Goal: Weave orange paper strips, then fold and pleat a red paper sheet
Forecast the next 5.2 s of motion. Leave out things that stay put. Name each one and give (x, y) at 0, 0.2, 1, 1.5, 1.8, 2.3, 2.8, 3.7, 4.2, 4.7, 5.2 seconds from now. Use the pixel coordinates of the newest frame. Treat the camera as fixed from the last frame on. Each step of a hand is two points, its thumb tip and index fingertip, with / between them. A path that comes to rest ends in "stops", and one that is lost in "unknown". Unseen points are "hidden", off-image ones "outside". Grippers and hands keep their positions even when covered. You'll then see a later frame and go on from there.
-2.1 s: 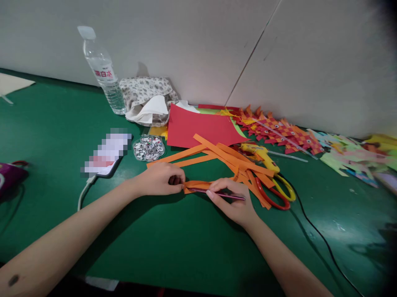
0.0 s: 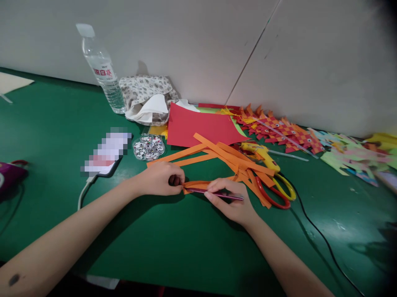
purple craft knife: (217, 195) (217, 195) (216, 194) (215, 195) (215, 193) (214, 190) (214, 188) stops
right hand: (207, 194)/(212, 197) (207, 195)/(211, 198) (205, 195)/(209, 198) (205, 195)/(209, 197) (206, 194)/(210, 195) (206, 190)/(211, 193) (205, 189)/(209, 191) stops

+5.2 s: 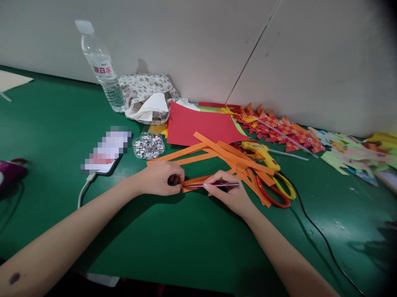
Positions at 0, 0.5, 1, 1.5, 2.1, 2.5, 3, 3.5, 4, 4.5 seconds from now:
curled orange paper strip: (201, 179) (209, 170) (210, 170) (210, 172) (209, 174) (209, 177) stops

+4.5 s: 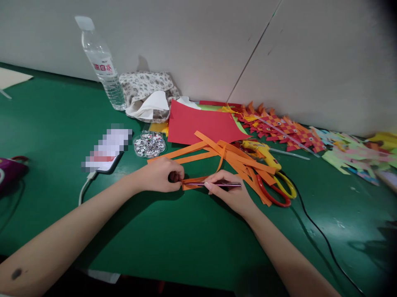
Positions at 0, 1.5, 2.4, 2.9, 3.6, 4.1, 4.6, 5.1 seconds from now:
purple craft knife: (215, 185) (215, 184) (214, 185) (215, 184) (219, 185) (231, 180) (206, 191) (202, 193)
straight orange paper strip: hidden hidden hidden hidden (207, 186) (211, 184) (224, 183) (224, 185)
left hand: (178, 183)/(180, 184) (177, 183)/(181, 182) (178, 182)/(180, 183) (179, 182)/(181, 183) (179, 181)/(181, 183) (184, 178)/(185, 182) (187, 180)/(187, 185) (189, 183)/(187, 187)
right hand: (206, 185)/(210, 187) (206, 186)/(210, 186) (205, 185)/(205, 187) (205, 185)/(206, 187) (210, 185)/(211, 187) (215, 185)/(210, 180) (200, 194)/(200, 203) (199, 199)/(197, 207)

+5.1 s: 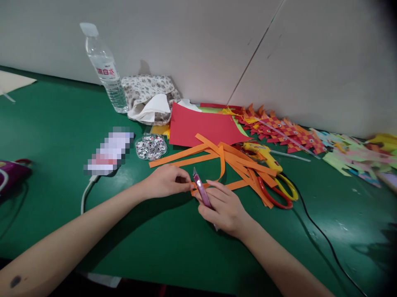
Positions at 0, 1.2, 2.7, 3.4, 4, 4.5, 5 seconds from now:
purple craft knife: (205, 196) (237, 192) (250, 171) (231, 175) (296, 177) (247, 168) (262, 163)
curled orange paper strip: (215, 180) (215, 169) (214, 162) (214, 131) (225, 126) hidden hidden
straight orange paper strip: (226, 187) (216, 188) stops
red paper sheet: (205, 128) (205, 128) (205, 128) (209, 127) (217, 135) (219, 133) (189, 52)
left hand: (191, 186)/(189, 189) (194, 173)/(192, 179) (196, 164)/(198, 163) (180, 121)/(176, 123) (178, 108)/(177, 106) (204, 120)/(201, 114) unknown
right hand: (202, 202)/(200, 210) (212, 200)/(211, 199) (234, 175)/(233, 171) (216, 184)/(215, 176) (241, 174)/(260, 176) (232, 172)/(232, 173) (248, 175)/(247, 158)

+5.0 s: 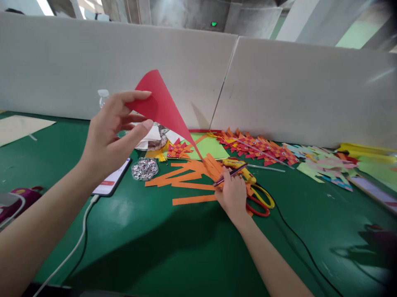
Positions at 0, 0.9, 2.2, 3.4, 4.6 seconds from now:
red paper sheet: (164, 107) (190, 162) (194, 197) stops
left hand: (152, 126)/(149, 95) (170, 145)/(174, 134) (171, 171)/(168, 162) stops
right hand: (222, 186)/(220, 172) (220, 172)/(208, 176) (233, 169)/(212, 171) (211, 178)/(223, 171) (213, 177)/(224, 172)

